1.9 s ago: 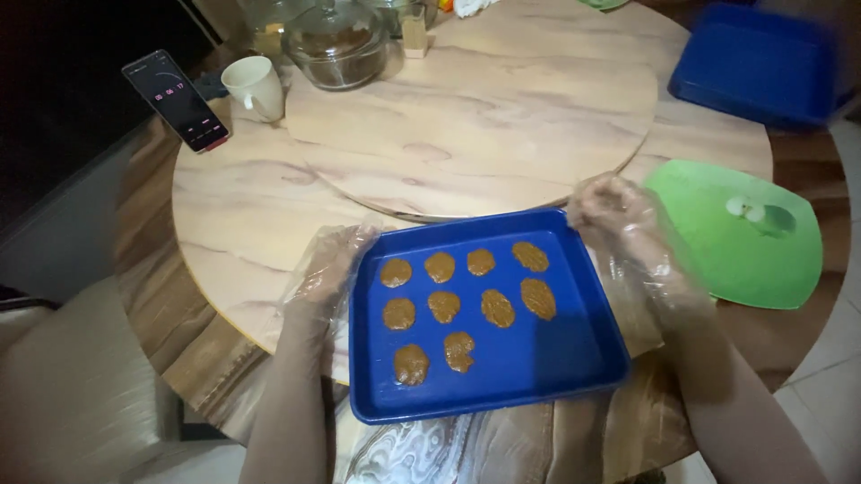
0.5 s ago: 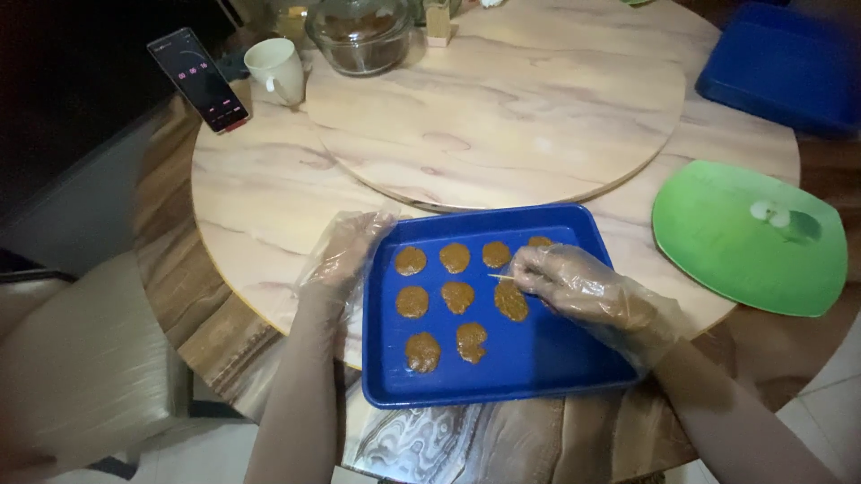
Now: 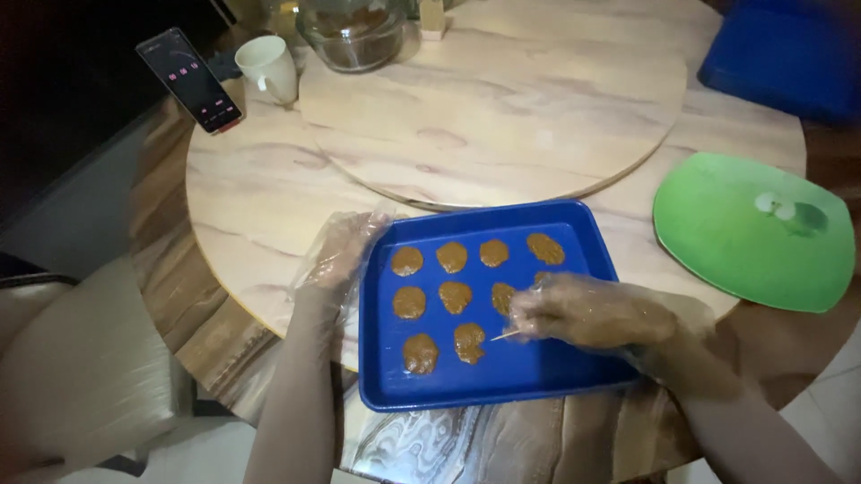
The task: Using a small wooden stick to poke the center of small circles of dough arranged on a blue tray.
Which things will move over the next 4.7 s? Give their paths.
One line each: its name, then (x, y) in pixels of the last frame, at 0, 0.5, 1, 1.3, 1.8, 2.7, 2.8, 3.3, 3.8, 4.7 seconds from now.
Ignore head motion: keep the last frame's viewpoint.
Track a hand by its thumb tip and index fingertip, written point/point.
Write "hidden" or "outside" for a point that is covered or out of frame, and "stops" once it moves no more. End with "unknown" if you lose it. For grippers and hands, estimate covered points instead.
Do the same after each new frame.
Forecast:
small wooden stick: (507, 335) (507, 328) (510, 269) (517, 267) (521, 277) (530, 266) stops
right hand: (520, 329)/(527, 338) (514, 320)/(529, 327) (521, 271)/(537, 282) (528, 270)/(536, 265) (537, 274)/(547, 265) (547, 270)/(544, 266) (536, 262)/(548, 261) (524, 275)/(543, 265) (526, 274)/(543, 264) (522, 265)/(535, 255)

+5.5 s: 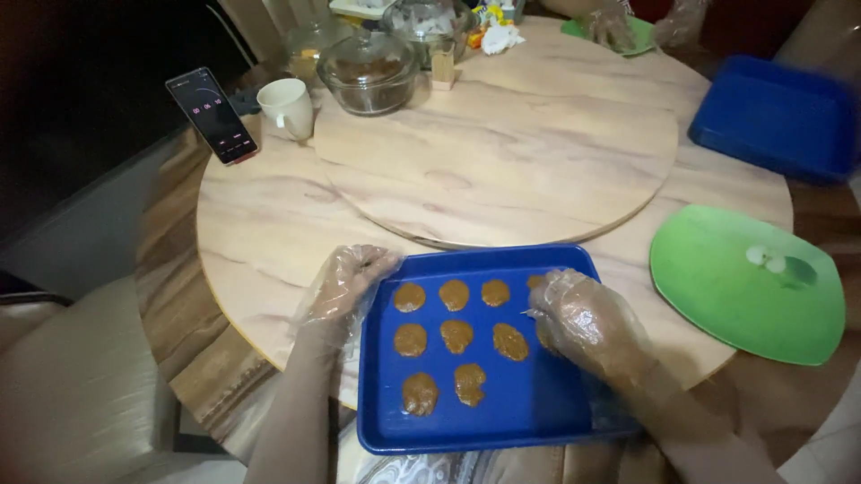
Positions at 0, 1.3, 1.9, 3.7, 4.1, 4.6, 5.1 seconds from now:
small wooden stick: (529, 313) (522, 303) (478, 325) (470, 317) (477, 329) (477, 342) (478, 333)
right hand: (518, 277)/(532, 267) (524, 309)/(541, 308) (493, 332)/(498, 331) (498, 329)/(501, 327) (484, 332)/(497, 332) (485, 342)/(496, 344) (488, 337)/(501, 343)

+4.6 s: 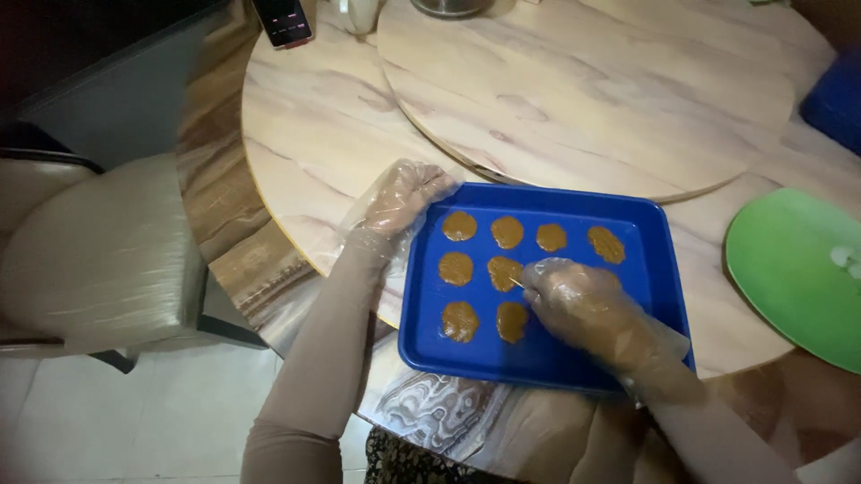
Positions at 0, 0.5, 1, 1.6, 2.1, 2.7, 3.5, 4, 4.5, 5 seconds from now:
small wooden stick: (518, 284) (521, 274) (514, 270) (512, 264) (506, 254) (512, 286) (510, 267) (506, 289) (517, 287) (536, 261)
right hand: (527, 285)/(537, 290) (532, 280)/(542, 289) (539, 282)/(546, 283) (545, 278)/(546, 272) (546, 277)/(541, 267) (524, 284)/(531, 287) (529, 279)/(543, 289) (520, 296)/(528, 298) (531, 289)/(541, 291) (539, 272)/(546, 284)

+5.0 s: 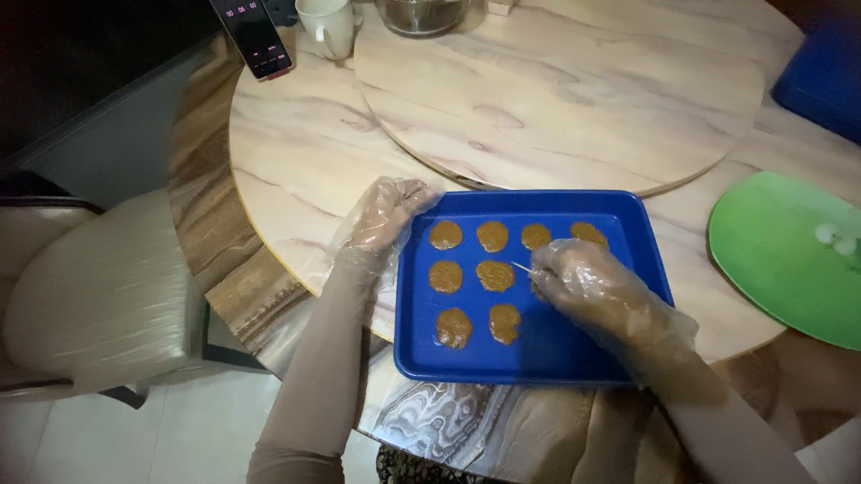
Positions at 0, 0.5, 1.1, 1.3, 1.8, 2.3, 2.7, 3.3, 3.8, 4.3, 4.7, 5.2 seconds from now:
small wooden stick: (522, 268) (513, 270) (540, 226) (532, 236) (514, 261) (497, 284) (500, 287) (535, 245) (509, 301) (496, 298) (498, 298) (572, 234)
left hand: (442, 197)/(440, 204) (443, 194)/(443, 204) (427, 219)/(436, 208) (437, 191)/(442, 190) (453, 184)/(455, 189) (433, 194)/(439, 191) (439, 193)/(448, 200) (432, 194)/(437, 198) (431, 193)/(437, 197) (431, 200)/(437, 213) (434, 197)/(438, 209) (434, 185)/(423, 213)
right hand: (525, 278)/(534, 289) (534, 275)/(547, 289) (543, 246)/(546, 232) (553, 231)/(547, 217) (726, 224)/(700, 209) (521, 294)/(518, 287) (520, 291)/(538, 290) (557, 257)/(544, 247) (543, 294)/(538, 279) (530, 287)/(534, 281) (519, 297)/(524, 304) (577, 244)/(581, 249)

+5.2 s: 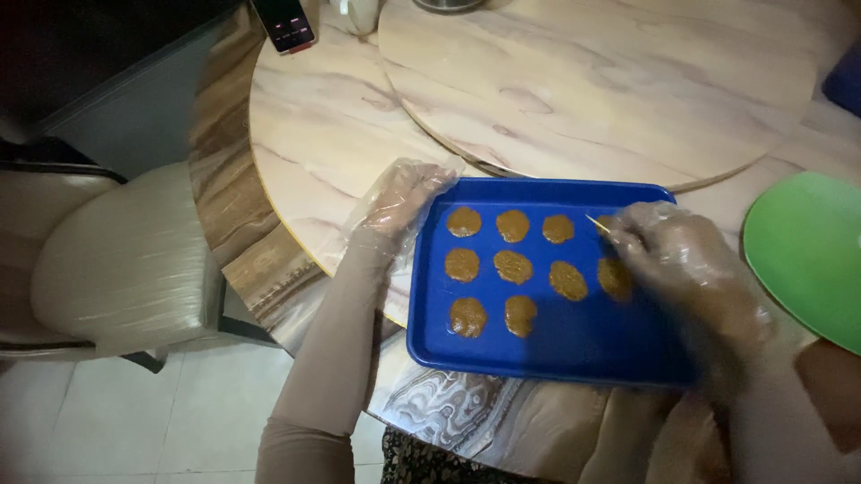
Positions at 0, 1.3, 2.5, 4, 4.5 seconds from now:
small wooden stick: (600, 226) (579, 272) (580, 297) (571, 301) (562, 297)
right hand: (605, 237)/(608, 243) (599, 277)/(580, 269) (599, 292)/(591, 298) (584, 289)/(595, 322) (585, 297)/(581, 289)

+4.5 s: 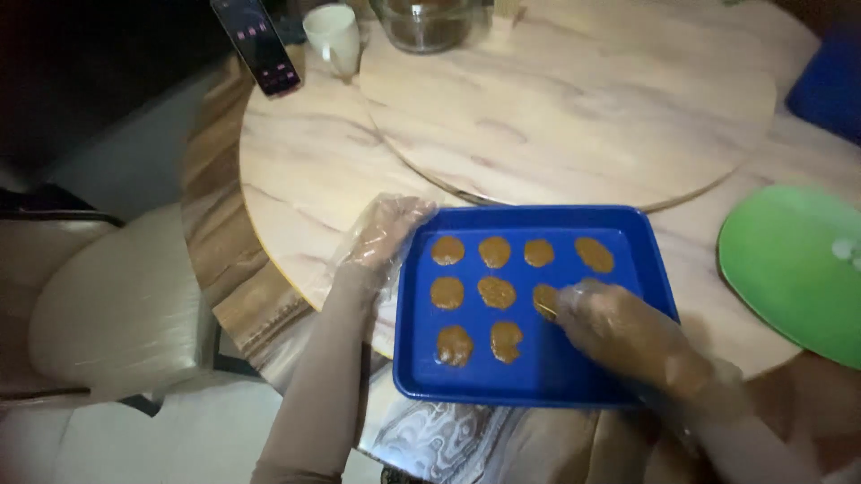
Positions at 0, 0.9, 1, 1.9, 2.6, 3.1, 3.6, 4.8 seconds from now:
small wooden stick: (548, 309) (557, 282) (558, 278) (800, 173) (639, 245) (569, 277) (554, 305) (558, 302)
left hand: (431, 202)/(434, 213) (446, 196)/(448, 205) (445, 198)/(447, 204) (460, 184)/(470, 212) (458, 188)/(447, 222) (442, 192)/(446, 212) stops
right hand: (570, 308)/(565, 300) (576, 277)/(588, 283) (575, 277)/(587, 286) (768, 189)/(782, 183) (821, 190)/(831, 209) (586, 276)/(585, 283) (564, 296)/(559, 305) (566, 291)/(575, 307)

